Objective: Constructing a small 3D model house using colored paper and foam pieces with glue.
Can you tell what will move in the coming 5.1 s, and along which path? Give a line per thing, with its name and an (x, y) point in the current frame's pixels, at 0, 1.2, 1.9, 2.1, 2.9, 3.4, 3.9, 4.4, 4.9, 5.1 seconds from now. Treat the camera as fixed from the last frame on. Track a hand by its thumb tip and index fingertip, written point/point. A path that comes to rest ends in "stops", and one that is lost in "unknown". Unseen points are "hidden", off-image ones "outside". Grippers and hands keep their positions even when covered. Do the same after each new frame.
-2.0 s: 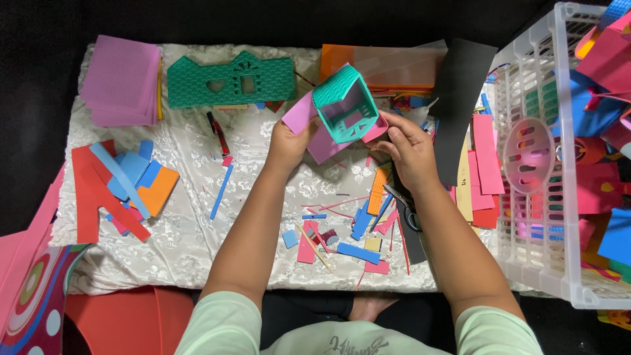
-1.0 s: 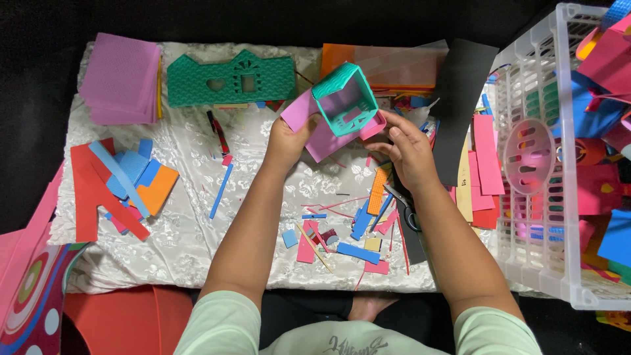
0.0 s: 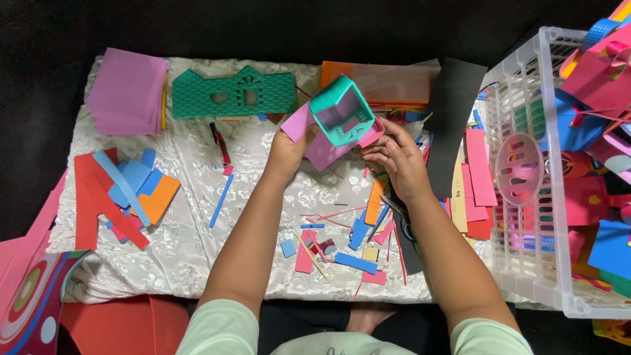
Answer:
teal foam house on pink base: (334, 118) (348, 101) (366, 115) (365, 114) (358, 112) (355, 114) (364, 113) (364, 109) stops
left hand: (317, 130)/(315, 120) (301, 115)/(310, 121) (308, 117)/(318, 122) stops
right hand: (390, 141)/(382, 118) (374, 146)/(365, 129) (395, 130)/(382, 128) (395, 128)/(381, 125) (388, 133)/(381, 115) (384, 138)/(382, 117) (388, 133)/(381, 118) (391, 133)/(385, 118) (393, 130)/(389, 109) (394, 129)/(390, 108)

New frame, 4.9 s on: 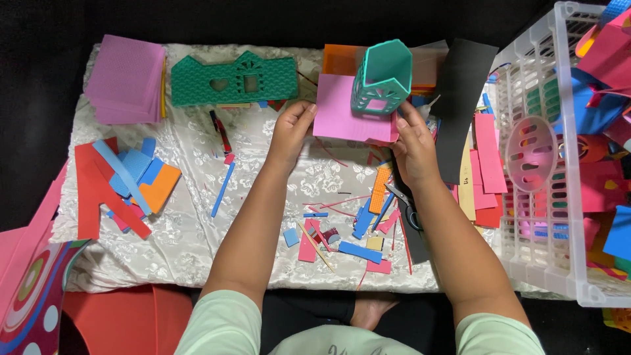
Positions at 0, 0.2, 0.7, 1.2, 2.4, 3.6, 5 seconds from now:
teal foam house on pink base: (370, 96) (369, 96) (367, 97) (364, 105) (343, 69) (360, 133) (306, 107)
left hand: (313, 106)/(319, 115) (313, 108)/(318, 116) (313, 104)/(318, 119) (312, 106)/(311, 130) (320, 118)/(326, 123) (314, 112)/(326, 93) (263, 96)/(290, 92)
right hand: (400, 119)/(396, 97) (402, 119)/(398, 97) (400, 122)/(398, 98) (402, 123)/(395, 100) (371, 145)/(354, 132) (430, 126)/(416, 107) (441, 106)/(439, 97)

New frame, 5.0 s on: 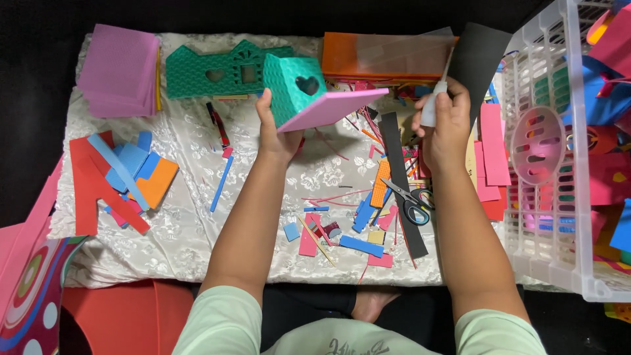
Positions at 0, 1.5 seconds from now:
teal foam house on pink base: (304, 95) (330, 117)
small white glue bottle: (432, 106) (398, 156)
left hand: (259, 83)/(287, 79) (307, 114)/(304, 84)
right hand: (446, 91)/(445, 82) (380, 158)/(385, 143)

